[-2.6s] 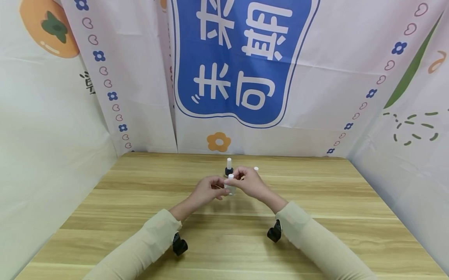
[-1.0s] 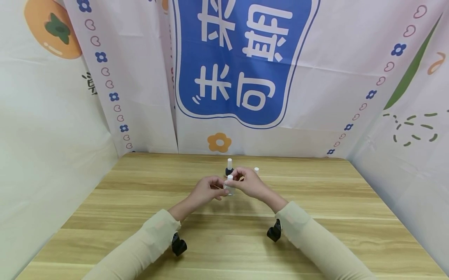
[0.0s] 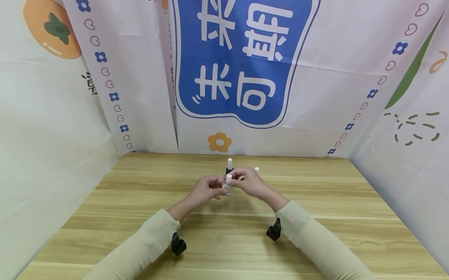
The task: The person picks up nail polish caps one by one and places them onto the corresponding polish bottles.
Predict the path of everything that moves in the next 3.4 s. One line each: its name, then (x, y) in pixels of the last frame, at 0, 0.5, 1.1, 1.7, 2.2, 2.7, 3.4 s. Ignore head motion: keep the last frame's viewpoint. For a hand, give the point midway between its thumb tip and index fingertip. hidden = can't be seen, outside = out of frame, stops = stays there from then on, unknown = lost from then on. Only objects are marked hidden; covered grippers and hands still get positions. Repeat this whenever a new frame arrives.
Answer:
pale pink nail polish bottle: (228, 190) (226, 188) (225, 185) (222, 184) (220, 187) stops
white nail polish cap: (229, 178) (227, 177) (226, 174) (222, 175) (221, 178) stops
left hand: (221, 188) (220, 187) (219, 183) (215, 182) (214, 184) stops

